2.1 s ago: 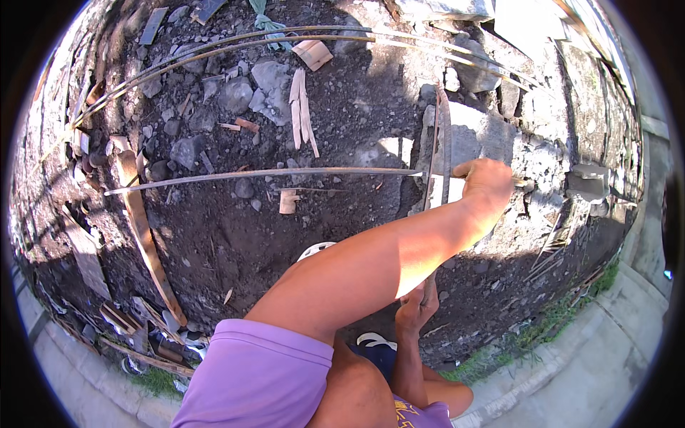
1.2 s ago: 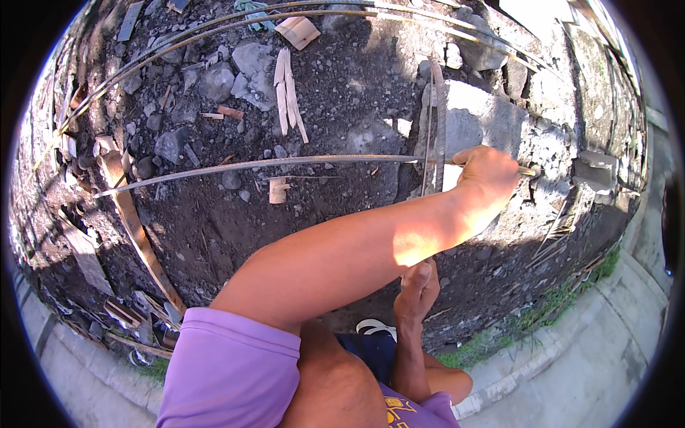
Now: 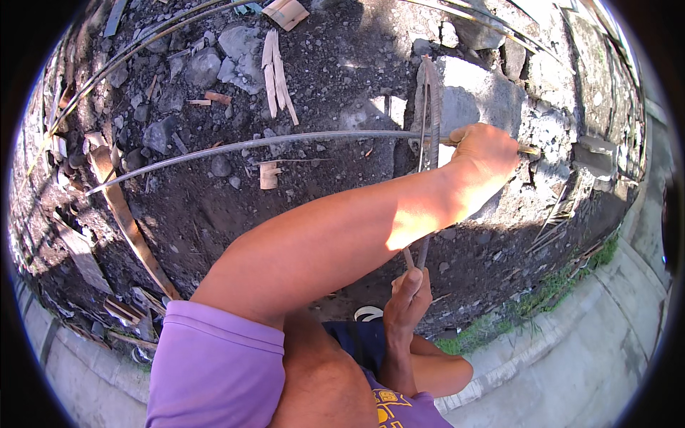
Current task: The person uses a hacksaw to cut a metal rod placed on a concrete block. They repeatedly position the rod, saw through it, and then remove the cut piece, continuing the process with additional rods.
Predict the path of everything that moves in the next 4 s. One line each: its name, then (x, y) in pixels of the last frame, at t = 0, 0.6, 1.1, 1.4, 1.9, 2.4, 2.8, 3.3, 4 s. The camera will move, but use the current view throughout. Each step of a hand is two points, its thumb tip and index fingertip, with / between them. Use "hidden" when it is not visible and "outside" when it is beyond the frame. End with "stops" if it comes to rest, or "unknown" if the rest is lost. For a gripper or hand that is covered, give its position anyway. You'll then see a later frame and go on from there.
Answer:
hacksaw with rebar frame: (431, 166) (431, 166) (432, 165) (437, 128) (519, 167) (483, 158) (490, 162) (454, 153) (427, 144)
long metal rod: (305, 136) (304, 138) (304, 142) (303, 136) (327, 128) (327, 128) (327, 128) (320, 131) (319, 133)
short rusty metal rod: (524, 149) (525, 150) (528, 150) (527, 146) outside (308, 62) (326, 55) (317, 57) (317, 57)
left hand: (480, 168)/(482, 168) (481, 169)/(484, 169) (481, 169)/(484, 167) (487, 162)/(489, 160) outside (288, 74)/(283, 70) (312, 62)/(306, 33) (394, 140)/(384, 134) (402, 138)/(384, 137)
right hand: (416, 270)/(400, 287) (414, 278)/(404, 292) (415, 278)/(404, 291) (421, 233)/(408, 247) (472, 277)/(434, 279) (453, 271)/(417, 275) (461, 273)/(426, 277) (443, 258)/(411, 267) (421, 235)/(404, 250)

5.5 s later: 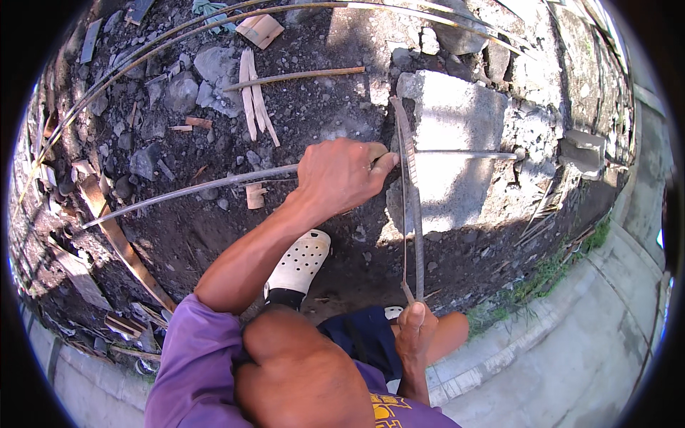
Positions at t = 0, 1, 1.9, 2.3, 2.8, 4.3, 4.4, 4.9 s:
hacksaw with rebar frame: (415, 203) (416, 185) (425, 189) (423, 158) (421, 144) (413, 134) (413, 135) (407, 134)
long metal rod: (294, 168) (293, 162) (294, 166) (291, 162) (290, 161) (281, 163) (268, 169) (270, 161)
left hand: (394, 159)/(373, 168) (390, 157)/(365, 162) (391, 159)/(365, 162) (386, 159)/(373, 151) (388, 159)/(370, 154) (381, 162)/(358, 158) (375, 160)/(345, 160) (369, 134)/(336, 156)
right hand: (418, 301)/(404, 315) (414, 278)/(397, 297) (427, 291)/(410, 314) (425, 257)/(404, 282) (424, 234)/(404, 259) (417, 220)/(403, 251) (419, 220)/(403, 250) (412, 223)/(398, 245)

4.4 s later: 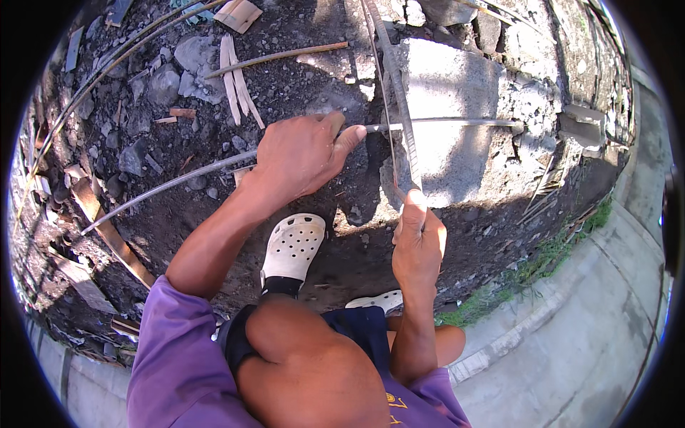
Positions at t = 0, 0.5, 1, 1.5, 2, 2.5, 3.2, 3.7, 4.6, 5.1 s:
hacksaw with rebar frame: (401, 105) (395, 104) (399, 147) (403, 168) (404, 176) (403, 191) (396, 105) (413, 182) (403, 129) (396, 126)
long metal rod: (257, 154) (264, 149) (267, 144) (268, 147) (271, 147) (270, 147) (271, 145) stops
left hand: (363, 134)/(332, 137) (356, 108)/(323, 135) (347, 110)/(326, 134) stops
right hand: (413, 194)/(399, 229) (406, 198)/(394, 223) (411, 234)/(399, 258) (417, 262)/(399, 288) (413, 273)/(400, 290) (411, 279)/(402, 297) (410, 220)/(397, 243) (420, 288)/(406, 306) (414, 234)/(400, 260) (403, 226)/(394, 243)

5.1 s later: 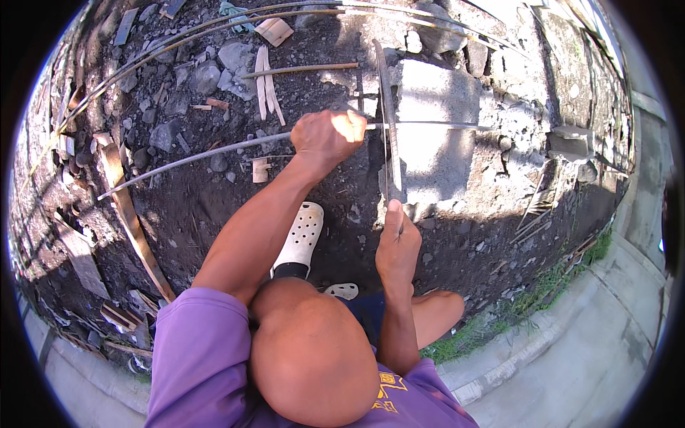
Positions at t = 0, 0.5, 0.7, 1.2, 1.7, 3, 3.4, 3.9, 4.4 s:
hacksaw with rebar frame: (392, 128) (392, 131) (399, 185) (400, 192) (399, 185) (389, 129) (393, 111) (389, 103) (388, 107)
right hand: (395, 210)/(387, 232) (393, 218)/(386, 237) (397, 260)/(388, 279) (399, 267)/(387, 289) (396, 258)/(388, 281) (394, 215)/(389, 235) (392, 200)/(388, 222) (390, 192)/(389, 211) (390, 194)/(389, 216)

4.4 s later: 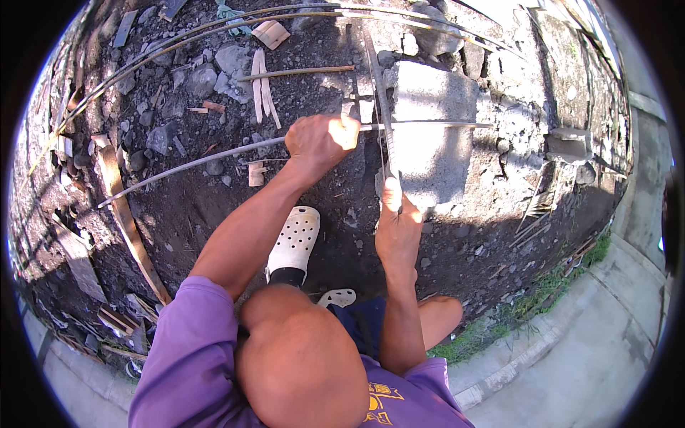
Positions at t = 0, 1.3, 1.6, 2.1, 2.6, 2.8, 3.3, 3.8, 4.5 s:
hacksaw with rebar frame: (384, 109) (399, 191) (391, 135) (388, 139) (383, 97) (390, 136) (397, 137) (393, 149) (392, 153)
left hand: (351, 121)/(337, 132) (352, 125)/(338, 139) (350, 121)/(337, 137) (348, 117)/(337, 132) (347, 120)/(338, 132) (349, 123)/(340, 133) (354, 126)/(348, 131) (362, 121)/(346, 138) (362, 133)/(352, 138)
right hand: (387, 197)/(386, 220) (397, 259)/(388, 278) (396, 223)/(389, 241) (399, 226)/(393, 245) (390, 172)/(387, 199) (401, 214)/(394, 230) (408, 220)/(399, 249) (396, 231)/(383, 255) (390, 242)/(376, 264)

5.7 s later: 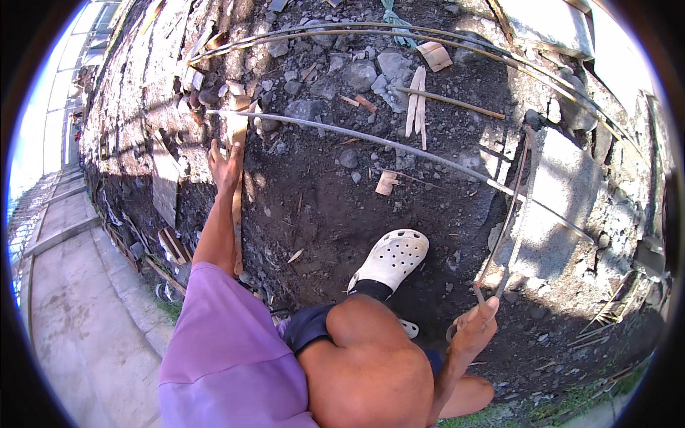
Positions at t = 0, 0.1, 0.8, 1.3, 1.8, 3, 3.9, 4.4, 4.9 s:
hacksaw with rebar frame: (521, 219) (523, 216) (525, 217) (514, 220) (525, 225) (513, 208) (511, 220) (504, 221) (499, 222)
long metal rod: (412, 151) (412, 151) (412, 151) (435, 178) (459, 163) (434, 150) (435, 152) (431, 149) (432, 137)
long wooden plank: (237, 187) (235, 188) (235, 222) (257, 185) stops
left hand: (240, 144)/(218, 138) (240, 145)/(225, 138) (234, 162)/(228, 155) (308, 146)/(288, 159) (350, 96)/(336, 108) (503, 165)/(481, 175) (492, 180)/(496, 177) (498, 163)/(476, 176) (496, 145)/(474, 160)
right hand: (499, 298)/(470, 325) (500, 298)/(473, 325) (495, 301)/(467, 326) (488, 301)/(462, 317) (499, 300)/(474, 318) (478, 284)/(458, 301) (476, 296)/(456, 313) (473, 297)/(457, 318) (468, 298)/(453, 319)

